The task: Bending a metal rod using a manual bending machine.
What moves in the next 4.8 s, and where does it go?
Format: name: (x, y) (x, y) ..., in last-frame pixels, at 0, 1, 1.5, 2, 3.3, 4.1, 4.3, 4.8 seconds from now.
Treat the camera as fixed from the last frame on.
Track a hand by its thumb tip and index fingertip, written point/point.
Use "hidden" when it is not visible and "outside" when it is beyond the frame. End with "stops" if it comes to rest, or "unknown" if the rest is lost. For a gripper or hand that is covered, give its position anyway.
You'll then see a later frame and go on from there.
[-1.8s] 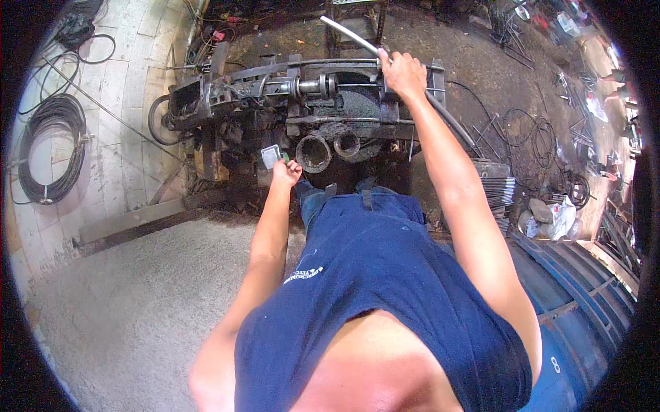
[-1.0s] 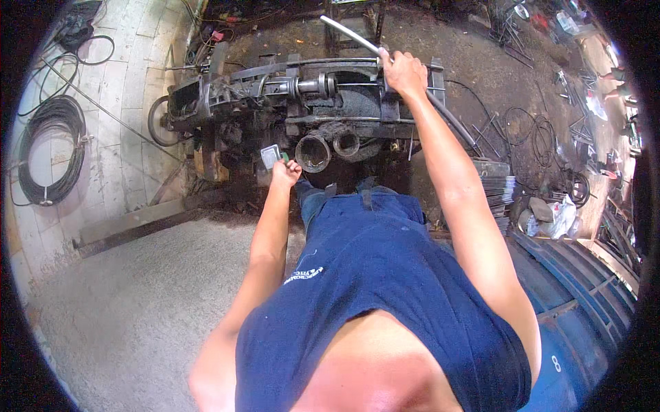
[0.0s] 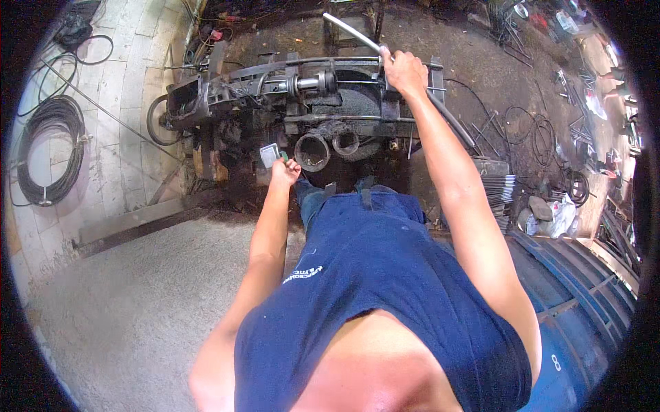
long thick steel handle bar: (405, 73) (409, 74) (410, 74) (410, 74) (411, 75) (425, 75) stops
green lever handle: (284, 156) (284, 157) (284, 157) (284, 157) (285, 156) (291, 166) stops
left hand: (282, 157)/(286, 161) (283, 158)/(286, 161) (283, 158)/(286, 161) (283, 158)/(287, 161) (283, 158)/(287, 161) (299, 176)/(300, 181) (301, 171)/(300, 177) (284, 183)/(277, 179)
right hand: (383, 50)/(398, 61) (386, 51)/(401, 61) (387, 50)/(402, 61) (387, 51)/(402, 61) (388, 51)/(404, 61) (399, 58)/(417, 62) (396, 60)/(416, 58) (407, 66)/(422, 57)

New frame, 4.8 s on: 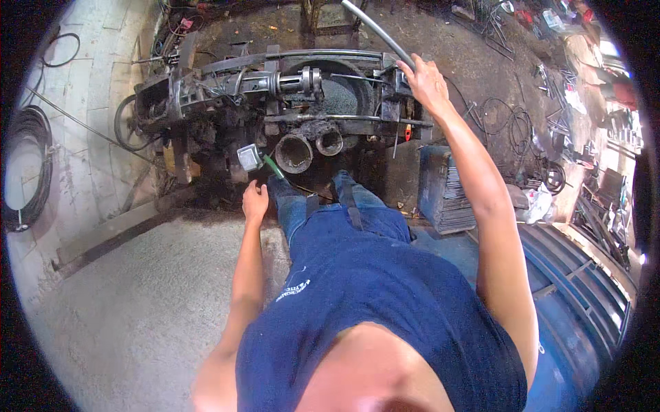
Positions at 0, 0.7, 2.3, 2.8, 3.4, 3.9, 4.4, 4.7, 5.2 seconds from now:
long thick steel handle bar: (419, 72) (408, 71) (368, 79) (392, 63) (386, 63) (386, 63) (389, 64) (387, 59) (404, 62)
thin metal rod: (388, 82) (388, 82) (388, 82) (388, 82) (397, 83) (387, 80) (410, 90) (436, 115) (380, 118)
left hand: (264, 185)/(255, 181) (371, 35)/(372, 14) (320, 200)/(317, 199) (303, 200)/(302, 199) (309, 220)/(306, 219) (319, 216)/(314, 214) (355, 108)/(336, 90) (352, 74)/(328, 68) (320, 63)/(302, 44)
right hand: (399, 65)/(414, 56) (445, 119)/(451, 124) (341, 100)/(354, 98) (426, 80)/(426, 61) (414, 93)/(414, 83) (400, 86)/(398, 82) (436, 101)/(436, 99) (462, 134)/(460, 131) (397, 137)/(397, 136)

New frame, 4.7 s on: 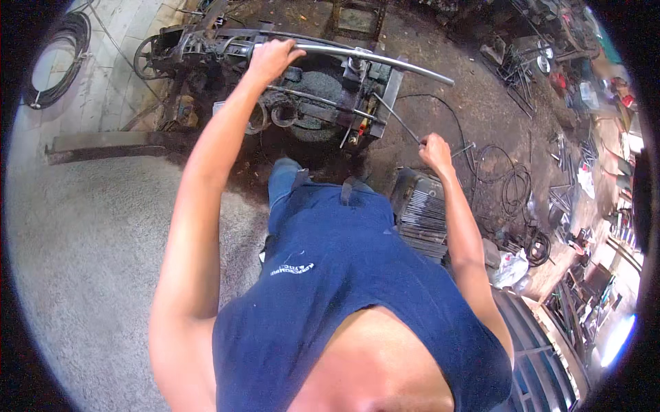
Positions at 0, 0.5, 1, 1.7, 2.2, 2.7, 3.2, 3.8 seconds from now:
thin metal rod: (402, 123) (340, 109) (332, 109) (332, 116) (308, 95) (300, 63) (316, 64) (360, 39)
left hand: (305, 52)/(291, 46) (277, 38)/(271, 22) (227, 111)/(227, 108) (241, 104)/(242, 101) (230, 54)/(264, 54) outside (260, 4)/(315, 14) (264, 32)/(313, 41)
right hand: (422, 147)/(423, 144) (348, 128)/(350, 129) (331, 117)/(337, 118) (339, 127)/(344, 130) (312, 122)/(314, 116) (301, 102)/(312, 93) (321, 82)/(322, 70) (390, 42)/(391, 46)

